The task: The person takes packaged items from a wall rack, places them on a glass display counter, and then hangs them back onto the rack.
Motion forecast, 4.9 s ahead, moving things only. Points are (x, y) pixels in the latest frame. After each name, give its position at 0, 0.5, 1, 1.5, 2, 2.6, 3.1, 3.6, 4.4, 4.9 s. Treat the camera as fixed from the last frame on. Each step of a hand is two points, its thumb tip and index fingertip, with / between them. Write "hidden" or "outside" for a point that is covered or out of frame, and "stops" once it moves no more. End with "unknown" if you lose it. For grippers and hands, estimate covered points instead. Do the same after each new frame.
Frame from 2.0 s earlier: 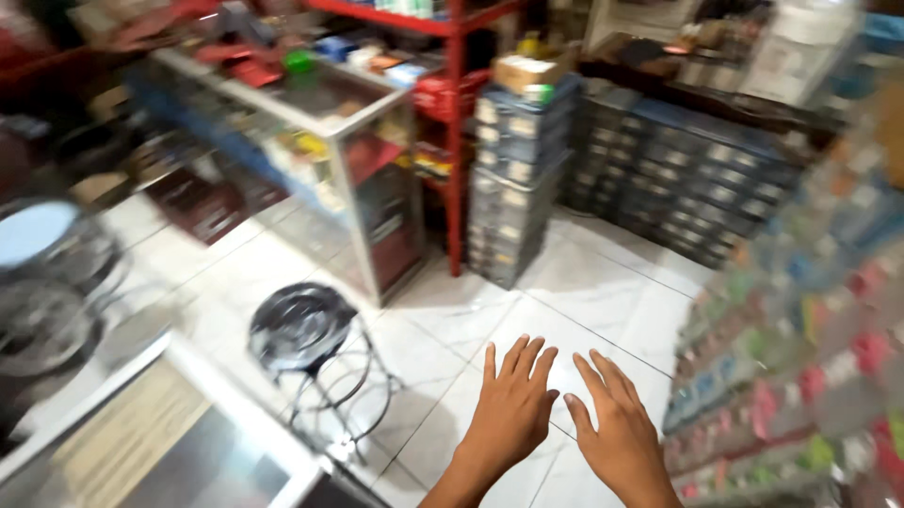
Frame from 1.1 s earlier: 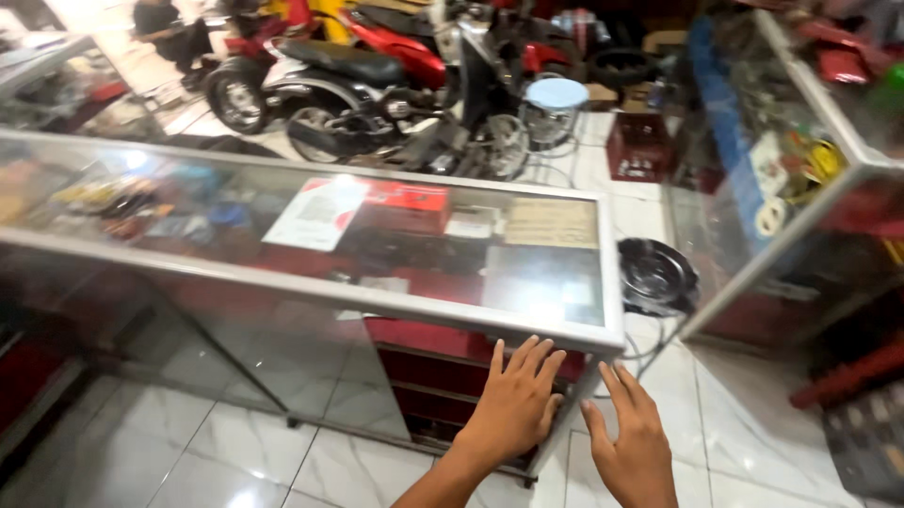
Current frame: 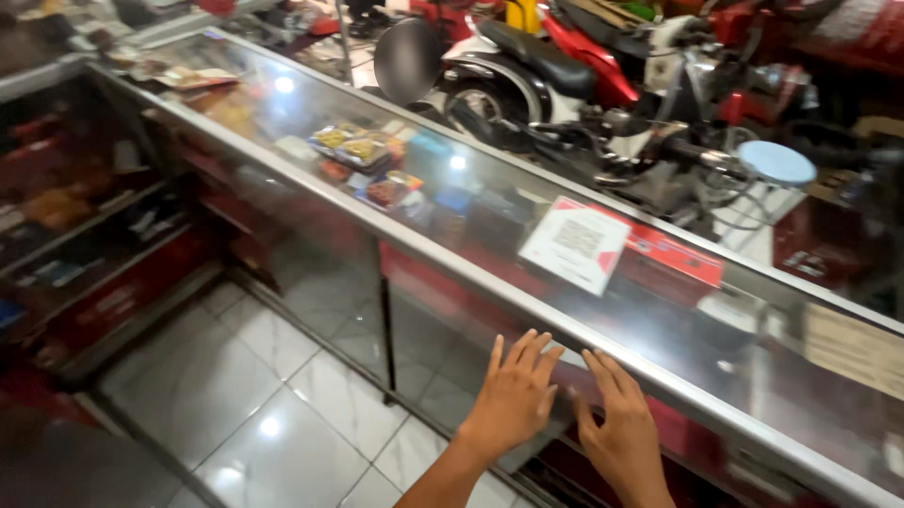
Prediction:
blister pack of yellow roller weights: (331, 137) (331, 137) (331, 137) (331, 137) (331, 137) (331, 137) (349, 84) (330, 75) (323, 157) (342, 241)
left hand: (554, 392)/(558, 348) (456, 325)/(445, 288) (430, 286)/(417, 253) (379, 198)/(371, 171) (359, 149)/(353, 127) (379, 151)/(366, 122) (396, 154)/(382, 135) (378, 141)/(368, 129) (327, 173)/(343, 181) (333, 235)/(344, 256)
right hand: (575, 394)/(588, 352) (469, 323)/(467, 284) (442, 279)/(439, 247) (390, 201)/(390, 175) (377, 161)/(379, 138) (366, 152)/(373, 134) (371, 145)/(385, 129) (354, 144)/(372, 125) (332, 188)/(361, 172) (327, 235)/(369, 230)

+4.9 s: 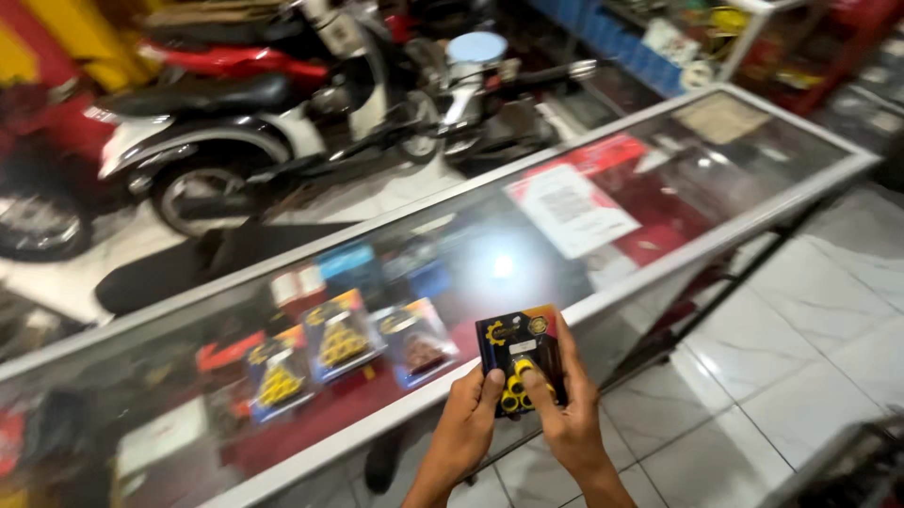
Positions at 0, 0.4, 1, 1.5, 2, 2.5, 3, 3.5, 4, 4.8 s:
blister pack of yellow roller weights: (520, 361) (691, 426) outside outside outside outside outside outside outside outside
left hand: (502, 370)/(519, 373) (683, 432)/(699, 436) outside outside outside outside outside outside outside outside
right hand: (529, 372)/(555, 313) (719, 453)/(776, 404) outside outside outside outside outside outside outside outside

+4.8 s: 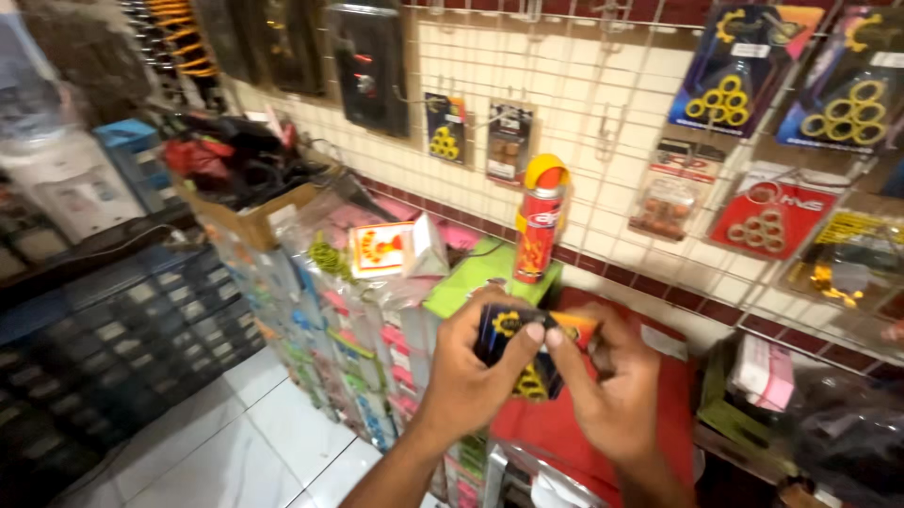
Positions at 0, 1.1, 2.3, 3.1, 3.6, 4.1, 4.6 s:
blister pack of yellow roller weights: (531, 353) (546, 83) (560, 40) (584, 32) stops
left hand: (537, 327)/(532, 320) (548, 40)/(547, 36) outside outside (575, 6)/outside (573, 19)/outside (566, 20)/outside
right hand: (554, 336)/(557, 324) (578, 37)/(578, 36) outside outside (612, 17)/outside (606, 19)/outside (603, 27)/outside

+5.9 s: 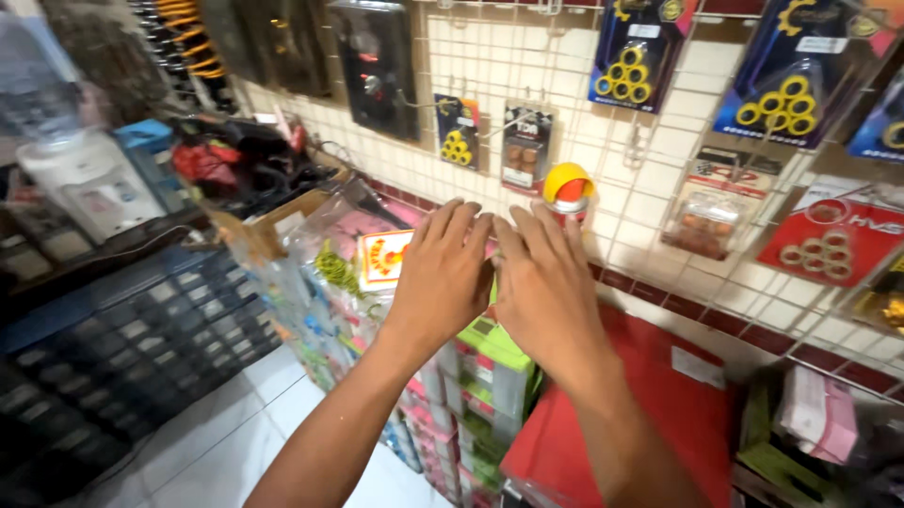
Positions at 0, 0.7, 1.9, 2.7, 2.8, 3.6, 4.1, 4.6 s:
left hand: (487, 268)/(489, 216) (378, 496)/(350, 449) outside unknown
right hand: (503, 264)/(501, 217) (408, 486)/(394, 438) outside unknown

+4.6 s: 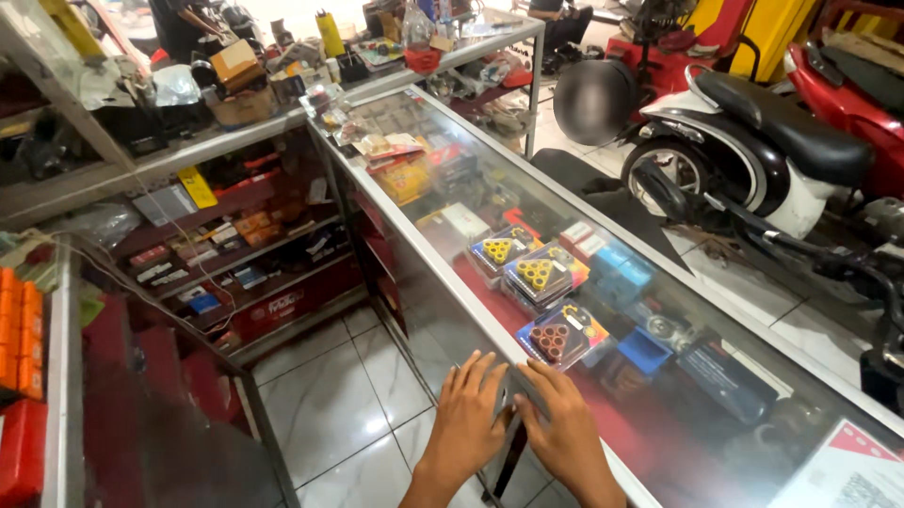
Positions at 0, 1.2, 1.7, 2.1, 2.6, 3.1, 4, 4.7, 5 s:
blister pack of yellow roller weights: (501, 248) (501, 248) (517, 236) (500, 230) (461, 276) (439, 332) outside outside hidden
left hand: (505, 408)/(500, 362) (511, 240)/(490, 205) (512, 255)/(494, 218) (492, 249)/(487, 218) (443, 232)/(465, 258) (448, 286)/(452, 310) outside outside unknown
right hand: (518, 399)/(523, 365) (473, 268)/(497, 240) (475, 263)/(505, 243) (472, 256)/(515, 230) (447, 286)/(479, 267) (417, 343)/(448, 315) outside unknown

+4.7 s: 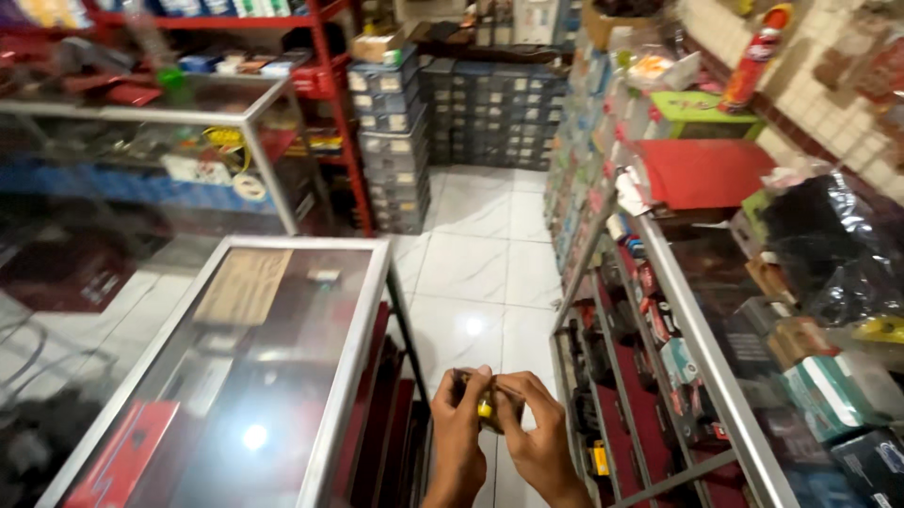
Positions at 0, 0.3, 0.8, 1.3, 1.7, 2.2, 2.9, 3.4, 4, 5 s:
blister pack of yellow roller weights: (484, 401) (518, 355) (580, 279) (614, 203) (630, 185) (590, 131) (561, 107) (596, 86) (638, 55) outside
left hand: (481, 372)/(482, 382) (520, 335)/(518, 345) (557, 283)/(561, 287) (593, 229)/(599, 229) (614, 212)/(620, 205) (591, 144)/(592, 132) (560, 122)/(563, 114) (590, 91)/(597, 88) (647, 33)/(645, 36) outside
right hand: (498, 395)/(495, 381) (530, 344)/(531, 339) (598, 258)/(597, 257) (636, 174)/(639, 171) (646, 156)/(648, 155) (603, 109)/(604, 111) (572, 84)/(572, 88) (610, 70)/(612, 72) (655, 60)/(656, 61) outside

